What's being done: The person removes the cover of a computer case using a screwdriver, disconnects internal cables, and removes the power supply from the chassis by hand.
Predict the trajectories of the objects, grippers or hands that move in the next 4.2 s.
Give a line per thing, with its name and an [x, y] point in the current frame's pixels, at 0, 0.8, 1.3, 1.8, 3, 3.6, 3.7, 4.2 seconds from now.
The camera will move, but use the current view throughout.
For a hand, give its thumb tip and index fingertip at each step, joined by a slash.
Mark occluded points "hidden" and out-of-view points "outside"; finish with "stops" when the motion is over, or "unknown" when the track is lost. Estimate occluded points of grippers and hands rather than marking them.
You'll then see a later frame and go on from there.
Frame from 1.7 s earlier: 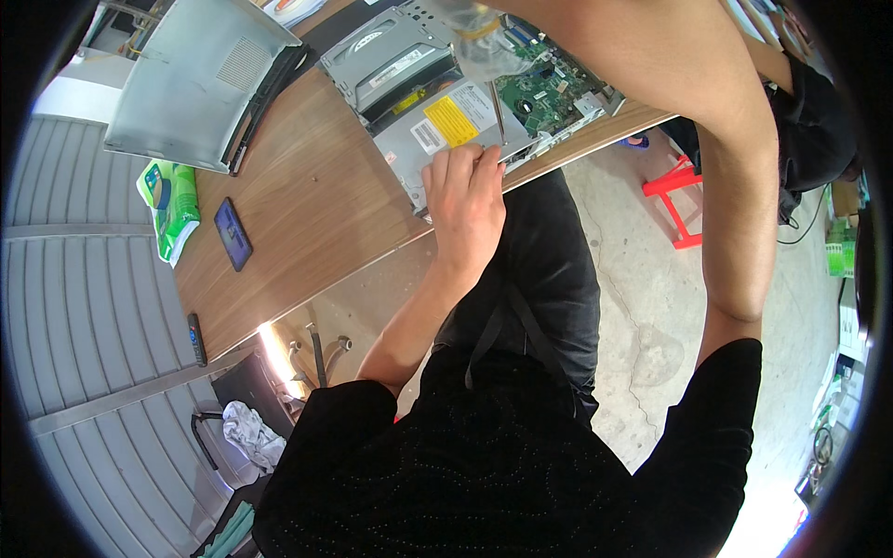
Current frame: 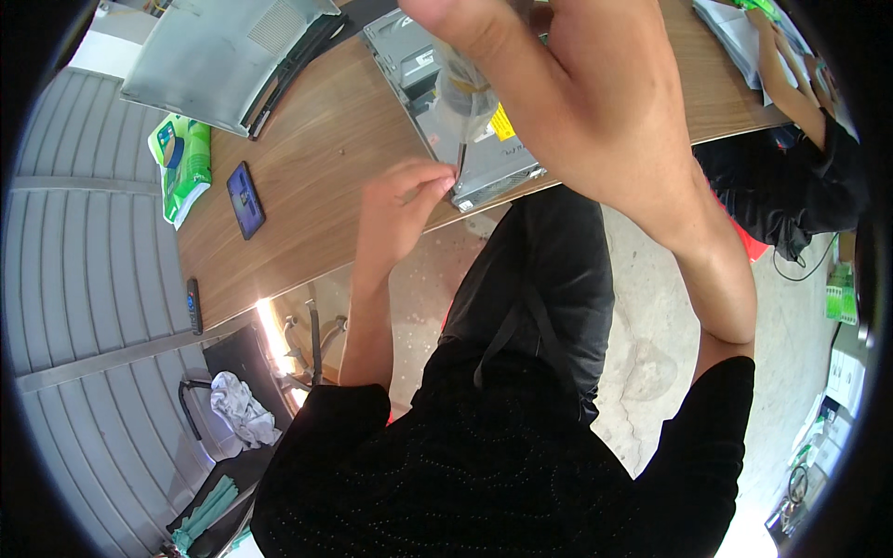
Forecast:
screwdriver with plastic-wrapped yellow and gray handle: [465, 95] [303, 50] [297, 59] [349, 35] [339, 48] [463, 58] [509, 71] [636, 136]
left hand: [446, 181]/[449, 173] [436, 178]/[441, 172] [425, 164]/[418, 149] [428, 167]/[423, 150] [439, 168]/[427, 152] [446, 183]/[450, 171] stops
right hand: [431, 13]/outside [362, 78]/[280, 5] [362, 40]/outside [368, 103]/[366, 12] [381, 112]/[392, 40] [466, 30]/outside [497, 43]/outside [636, 156]/[655, 85]

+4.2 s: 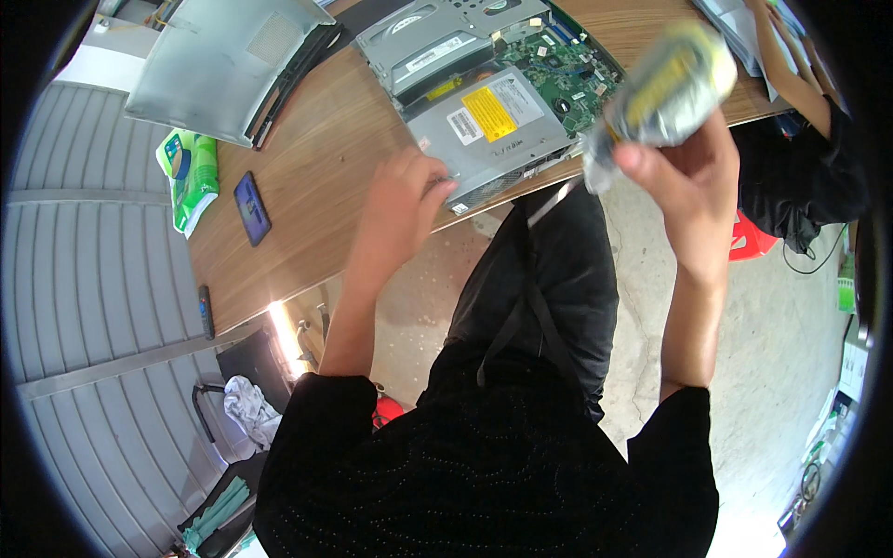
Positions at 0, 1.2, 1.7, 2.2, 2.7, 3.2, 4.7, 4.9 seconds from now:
screwdriver with plastic-wrapped yellow and gray handle: [621, 133] [579, 230] [720, 83] [603, 21] [623, 28] [609, 131] stops
left hand: [443, 185]/[439, 176] [373, 160]/[370, 155] [544, 127]/[553, 114] [540, 144]/[557, 128] [548, 136]/[560, 127] [559, 124]/[560, 115] [545, 143]/[549, 135] [548, 142]/[548, 135]
right hand: [619, 153]/[640, 77] [585, 221]/[592, 197] [757, 86]/[725, 55] outside [608, 4]/[605, 9] [578, 133]/[585, 121] [586, 137]/[579, 134] [585, 138]/[579, 135]

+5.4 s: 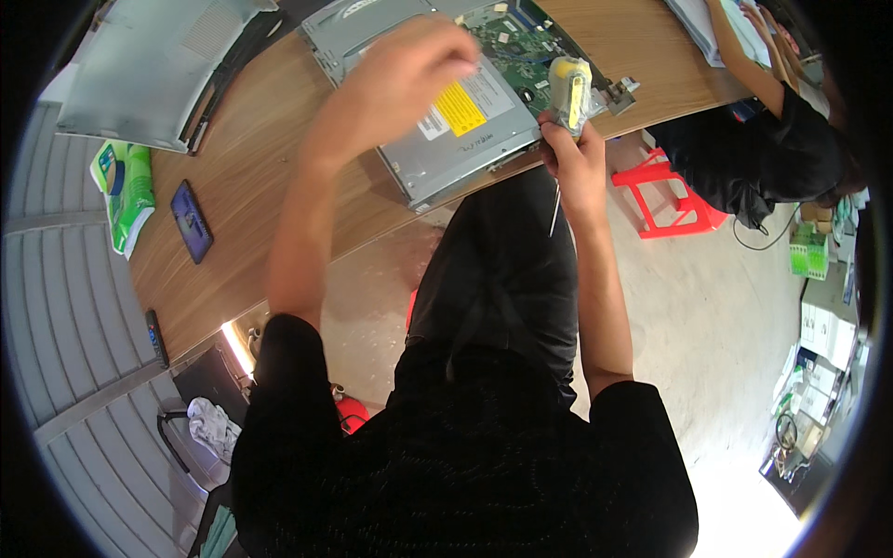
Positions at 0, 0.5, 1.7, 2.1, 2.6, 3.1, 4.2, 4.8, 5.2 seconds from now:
screwdriver with plastic-wrapped yellow and gray handle: [568, 114] [563, 116] [523, 205] [522, 205] [522, 205] [545, 212] [546, 299] [553, 284] [547, 276]
small metal screw: [472, 64] hidden [298, 183] stops
left hand: [456, 72]/[452, 63] [290, 186]/[287, 183] [449, 189]/[404, 107] [489, 158]/[467, 70] [463, 141]/[435, 67] [368, 209]/[361, 197] [510, 237]/[515, 221] [502, 206]/[512, 201] unknown
right hand: [541, 123]/[534, 120] [542, 118]/[534, 119] [521, 211]/[528, 197] [518, 211]/[525, 197] [520, 209]/[526, 196] [534, 215]/[546, 200] [586, 339]/[552, 312] [582, 308]/[559, 305] [577, 299]/[555, 297]

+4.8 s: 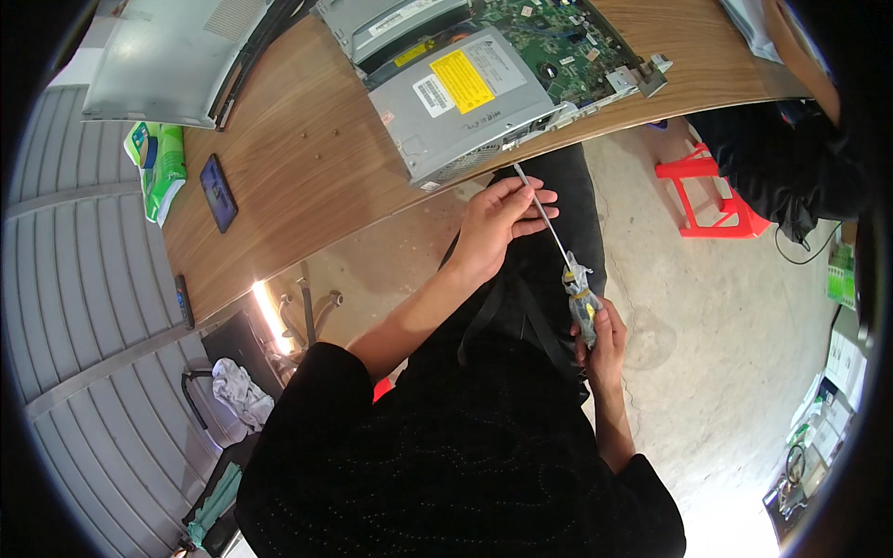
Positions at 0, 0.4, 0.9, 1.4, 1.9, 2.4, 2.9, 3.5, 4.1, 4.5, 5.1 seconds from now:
right hand: [603, 306]/[580, 299] [599, 296]/[577, 290] [597, 295]/[576, 289] [603, 297]/[573, 296] [625, 312]/[629, 283] [598, 320]/[626, 291] [601, 320]/[624, 295] [592, 323]/[614, 295] [604, 319]/[630, 286] [595, 316]/[614, 294] [605, 320]/[632, 280]

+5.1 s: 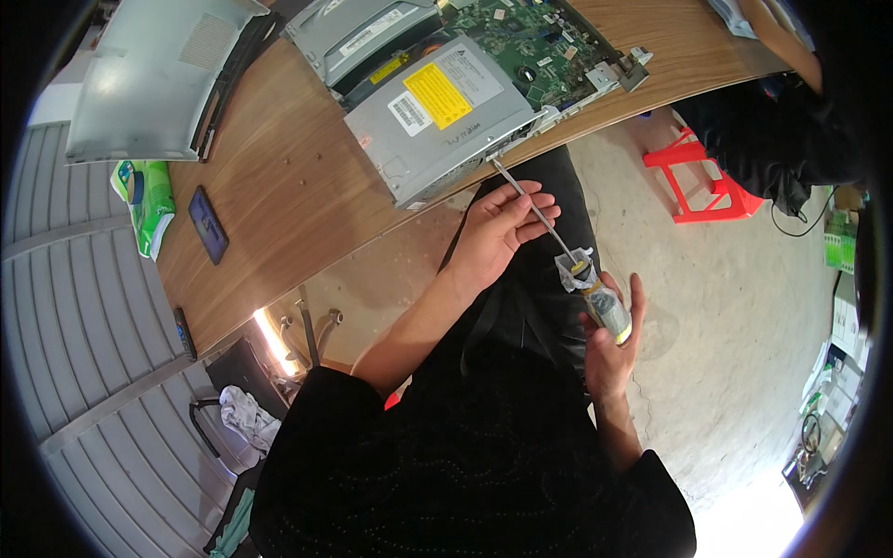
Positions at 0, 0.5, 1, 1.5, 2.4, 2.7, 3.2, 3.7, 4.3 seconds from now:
screwdriver with plastic-wrapped yellow and gray handle: [580, 271] [568, 272] [570, 275] [574, 267] [569, 276] [571, 278] [578, 298] [576, 272] [577, 271]
small metal screw: [494, 160] [488, 162] [495, 163] [495, 161] [498, 167] [500, 168] [494, 223] [294, 180] [287, 177]
left hand: [522, 198]/[534, 186] [517, 198]/[526, 188] [511, 195]/[523, 187] [511, 189]/[520, 180] [488, 177]/[510, 174] [489, 175]/[508, 176] [482, 220]/[488, 213] [301, 179]/[295, 175] [344, 212]/[326, 208]
right hand: [605, 321]/[629, 278] [615, 315]/[608, 280] [623, 309]/[605, 280] [632, 308]/[619, 279] [602, 304]/[588, 292] [605, 306]/[591, 294] [618, 302]/[600, 301] [615, 285]/[596, 287] [590, 302]/[589, 278]

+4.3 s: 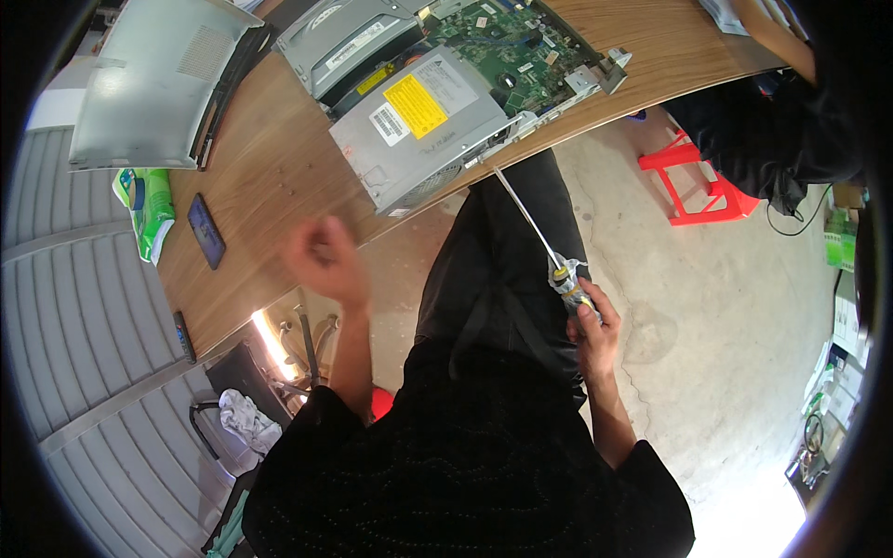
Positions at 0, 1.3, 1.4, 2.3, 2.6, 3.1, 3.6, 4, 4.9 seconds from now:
left hand: [333, 219]/[316, 216] [506, 190]/[516, 179] [507, 190]/[516, 179] [515, 199]/[531, 201] [510, 190]/[532, 193] [505, 191]/[522, 193] [510, 204]/[527, 205] [517, 204]/[532, 200] [520, 206]/[529, 202]
right hand: [577, 306]/[577, 282] [577, 292]/[569, 278] [577, 293]/[569, 277] [577, 306]/[587, 286] [641, 317]/[631, 277] [587, 316]/[614, 291] [588, 319]/[609, 304] [600, 319]/[606, 301] [593, 318]/[620, 288]

